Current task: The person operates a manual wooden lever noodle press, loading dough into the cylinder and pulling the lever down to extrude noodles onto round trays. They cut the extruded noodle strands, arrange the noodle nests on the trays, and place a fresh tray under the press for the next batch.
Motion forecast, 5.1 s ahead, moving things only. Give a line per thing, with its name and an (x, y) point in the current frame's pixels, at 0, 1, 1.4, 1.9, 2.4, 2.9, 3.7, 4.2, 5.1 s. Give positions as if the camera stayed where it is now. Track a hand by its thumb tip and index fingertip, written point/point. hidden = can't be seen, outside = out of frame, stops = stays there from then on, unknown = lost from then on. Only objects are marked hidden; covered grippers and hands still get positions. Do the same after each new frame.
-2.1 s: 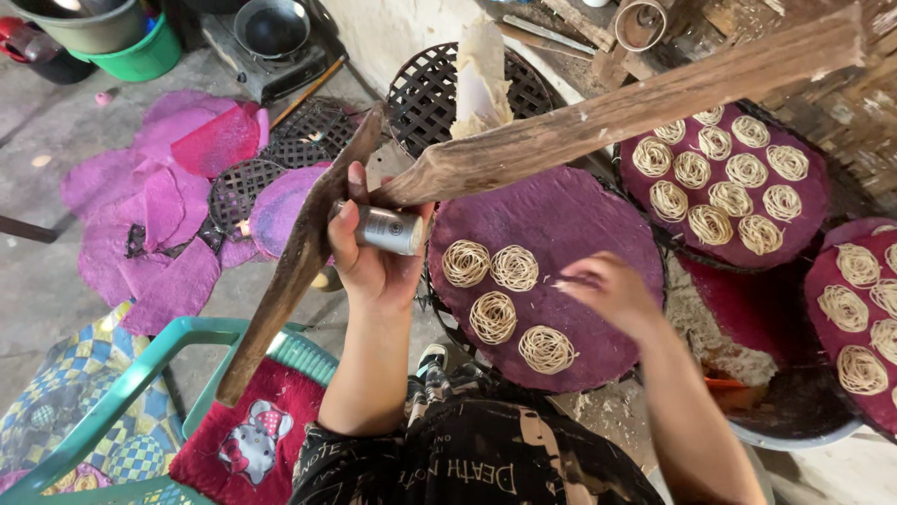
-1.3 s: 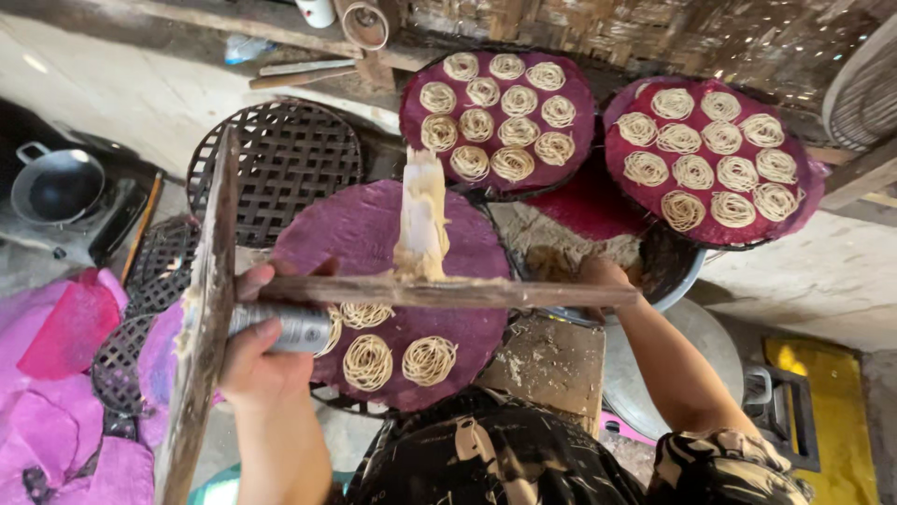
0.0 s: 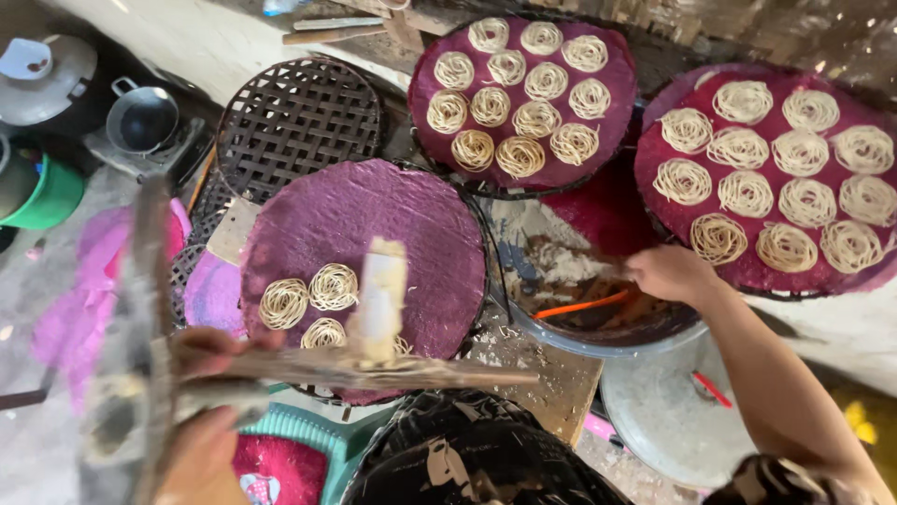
wooden press handle with metal cylinder: (133, 400) (551, 280) (519, 243) (584, 215) (570, 196) (538, 191) (551, 191) (574, 201) (333, 144)
wooden press handle with white plunger: (376, 365) (484, 351) (519, 347) (555, 342) (541, 298) (546, 288) (566, 280) (564, 298) (453, 270)
wooden dough spatula: (624, 264) (718, 358) (722, 290) (783, 247) (851, 184) (768, 216) (682, 249) (664, 226) (680, 303)
left hand: (231, 406)/(217, 366) (549, 286)/(553, 248) (526, 242)/(526, 205) (573, 218)/(570, 188) (566, 198)/(565, 181) (535, 180)/(533, 164) (563, 187)/(553, 172) (574, 209)/(564, 186) (381, 189)/(390, 153)
right hand: (637, 272)/(634, 273) (627, 332)/(595, 286) (774, 345)/(797, 282) (656, 255)/(621, 222) (773, 199)/(754, 184) (759, 243)/(781, 219) (687, 270)/(703, 254) (659, 236)/(683, 222) (631, 268)/(663, 242)

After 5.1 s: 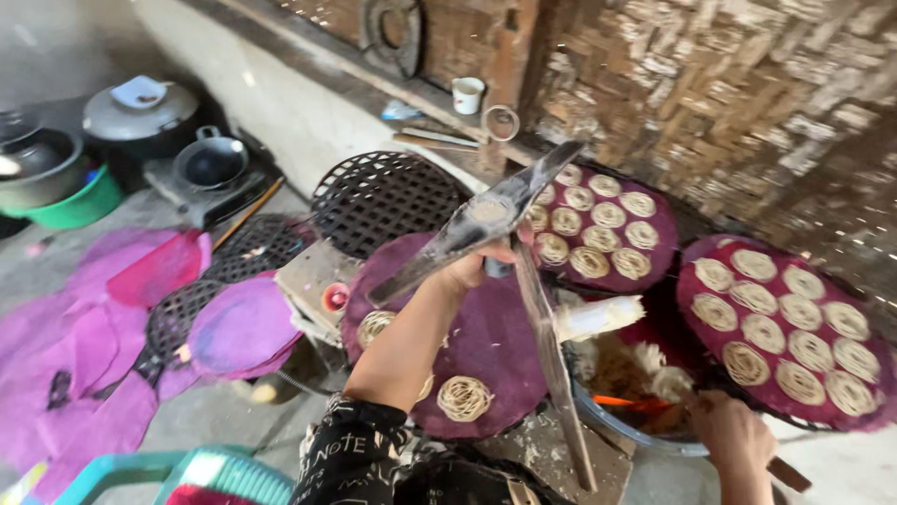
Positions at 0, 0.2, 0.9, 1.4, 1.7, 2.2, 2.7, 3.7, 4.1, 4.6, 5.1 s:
wooden press handle with metal cylinder: (484, 220) (461, 217) (464, 352) (476, 320) (491, 331) (502, 318) (529, 346) (493, 329) (513, 355) (563, 342) (550, 340)
wooden press handle with white plunger: (554, 337) (546, 330) (555, 317) (569, 312) (536, 333) (588, 319) (588, 321) (532, 323) (548, 354) (614, 337) (591, 339)
wooden dough spatula: (715, 418) (688, 390) stops
left hand: (511, 260)/(524, 237) (499, 264)/(509, 236) (468, 370)/(489, 330) (465, 345)/(492, 309) (473, 358)/(502, 317) (467, 334)/(532, 245) (489, 242)/(509, 183) (395, 197)/(420, 215) (432, 236)/(447, 249) (489, 194)/(526, 189) (470, 202)/(504, 195)
right hand: (671, 380)/(695, 365) (653, 364)/(602, 336) (583, 319)/(530, 313) (545, 355)/(589, 252) (523, 390)/(545, 300) (619, 412)/(547, 352) (654, 383)/(584, 382) (619, 418)/(598, 405) (615, 426)/(590, 411) (675, 407)/(641, 394) (664, 425)/(648, 428)

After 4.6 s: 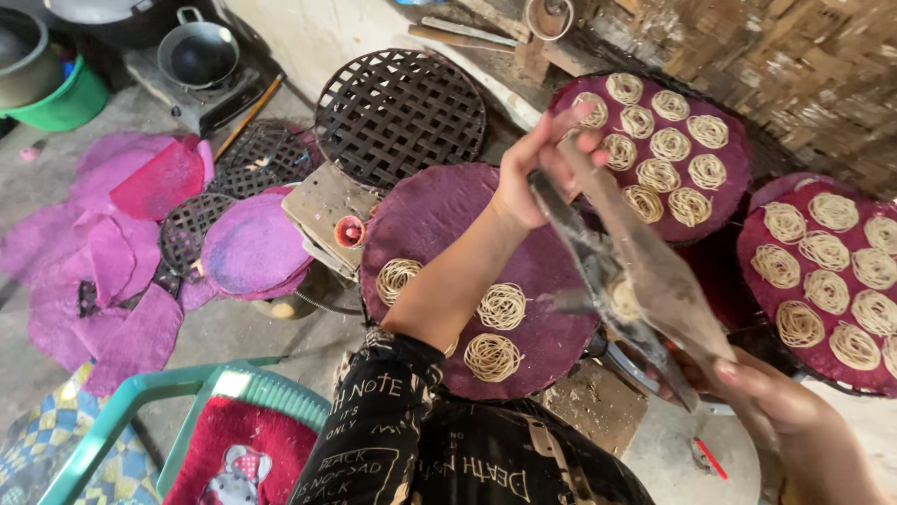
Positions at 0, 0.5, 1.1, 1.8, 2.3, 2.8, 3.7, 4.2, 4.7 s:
wooden press handle with metal cylinder: (605, 292) (591, 290) (565, 310) (644, 293) (722, 263) (658, 290) (556, 313) (564, 332) (556, 339)
wooden press handle with white plunger: (666, 292) (640, 293) (613, 311) (697, 301) (792, 285) (716, 291) (597, 314) (615, 340) (601, 348)
left hand: (539, 115)/(588, 109) (512, 122)/(556, 114) (474, 139)/(520, 133) (458, 199)/(469, 186) (388, 318)/(358, 295) (407, 187)/(386, 150) (470, 156)/(536, 141) (467, 160)/(543, 148) (472, 181)/(535, 173)
right hand: (719, 365)/(675, 341) (705, 384)/(680, 378) (669, 405)/(653, 394) (724, 397)/(684, 368) (781, 380)/(707, 338) (728, 394)/(682, 350) (649, 373)/(623, 395) (680, 412)/(676, 420) (660, 418)/(651, 427)

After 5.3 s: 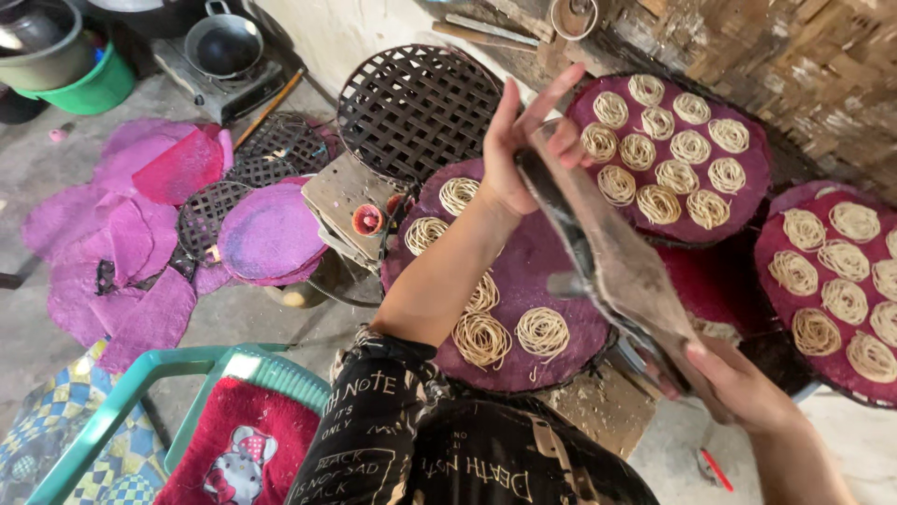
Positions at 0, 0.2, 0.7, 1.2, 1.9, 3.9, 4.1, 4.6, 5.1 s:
wooden press handle with metal cylinder: (596, 281) (557, 269) (540, 256) (529, 262) (565, 250) (577, 163) (598, 212) (466, 204) (398, 235)
wooden press handle with white plunger: (634, 278) (588, 262) (578, 254) (571, 262) (601, 256) hidden (895, 394) (653, 270) (572, 298)
left hand: (506, 90)/(576, 76) (463, 102)/(518, 91) (433, 91)/(494, 75) (413, 102)/(473, 89) (464, 101)/(542, 101) (600, 165)/(649, 161) (637, 261)/(663, 215) (471, 247)/(511, 197) (385, 285)/(431, 236)
right hand: (691, 348)/(658, 360) (635, 308)/(622, 336) (642, 310)/(638, 335) (627, 318)/(619, 326) (642, 314)/(625, 320) unknown

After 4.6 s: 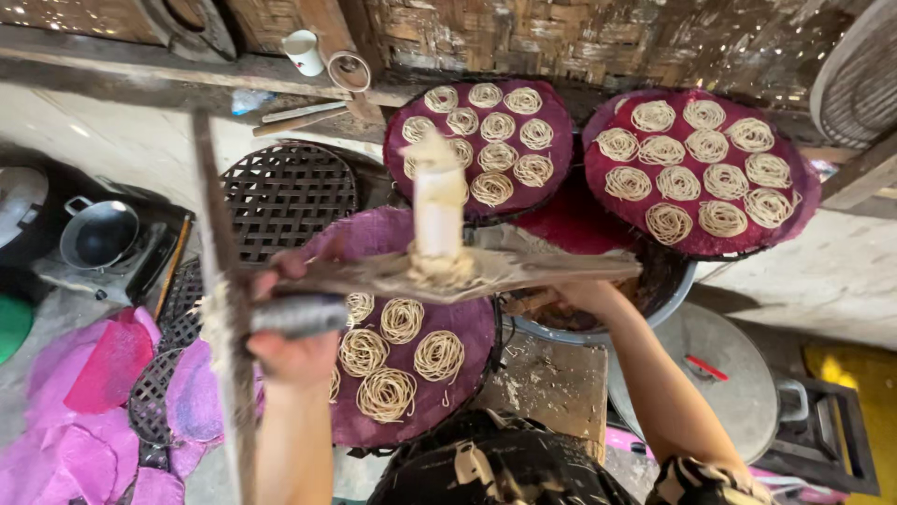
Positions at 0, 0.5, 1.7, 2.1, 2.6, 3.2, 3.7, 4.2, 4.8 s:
wooden press handle with metal cylinder: (231, 311) (188, 369) (324, 368) (325, 370) (353, 364) (400, 325) (412, 309) (550, 275) (517, 238)
wooden press handle with white plunger: (442, 269) (409, 322) (484, 344) (485, 347) (495, 357) (502, 342) (500, 337) (521, 325) (540, 314)
wooden dough spatula: (533, 300) hidden (590, 290) (598, 272) (582, 274) (586, 275) (623, 267) (683, 240) (685, 223)
left hand: (262, 342)/(275, 282) (196, 419)/(227, 350) (399, 383)/(383, 327) (403, 380)/(384, 329) (427, 376)/(412, 319) (457, 338)/(445, 298) (460, 330)/(455, 291) (545, 286)/(542, 247) (514, 244)/(506, 228)
right hand: (537, 275)/(523, 256) (532, 291)/(538, 305) (586, 279)/(589, 285) (604, 303)/(601, 292) (586, 289)/(592, 282) (590, 284)/(596, 279) (634, 277)/(627, 278) (731, 243)/(700, 213) (738, 229)/(705, 201)

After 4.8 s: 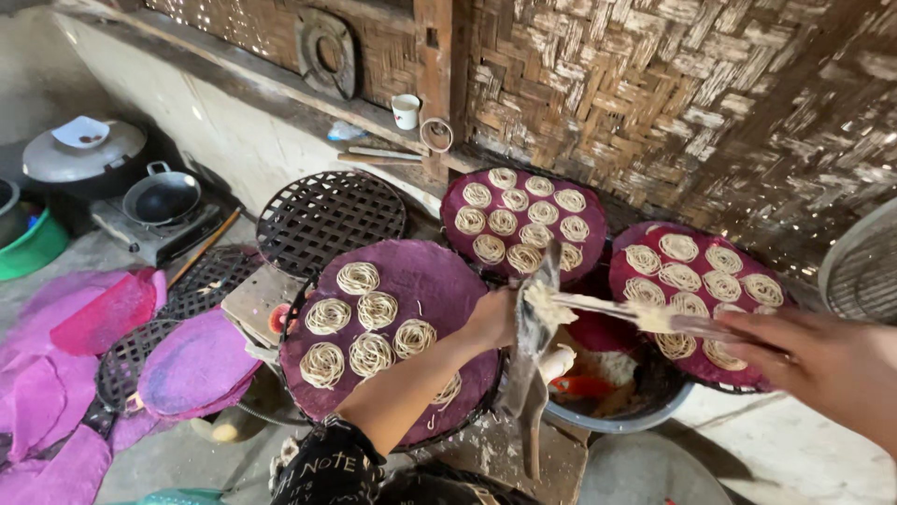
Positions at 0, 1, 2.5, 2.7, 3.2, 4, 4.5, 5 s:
wooden press handle with metal cylinder: (534, 316) (507, 293) (526, 291) (556, 309) (531, 305) (144, 357) (117, 360) (135, 372)
wooden press handle with white plunger: (535, 393) (546, 377) (552, 356) (568, 370) (549, 376) (311, 436) (282, 464) (315, 451)
wooden dough spatula: (687, 324) (623, 322) (600, 338) (621, 324) (596, 331) (539, 310) stops
orange plastic scoop: (580, 384) (580, 384) (580, 384) (580, 384) (580, 384) (580, 384) (598, 363) (627, 391)
left hand: (530, 320)/(527, 303) (529, 304)/(533, 289) (537, 296)/(531, 281) (542, 296)/(539, 281) (532, 289)/(537, 285) (170, 398)/(171, 372) (109, 392)/(131, 397) (161, 413)/(159, 388)
right hand: (732, 353)/(708, 322) (644, 353)/(656, 332) (623, 368)/(633, 349) (636, 352)/(654, 343) (628, 365)/(642, 348) (532, 377)/(526, 367) (538, 364)/(530, 356) (684, 415)/(681, 403)

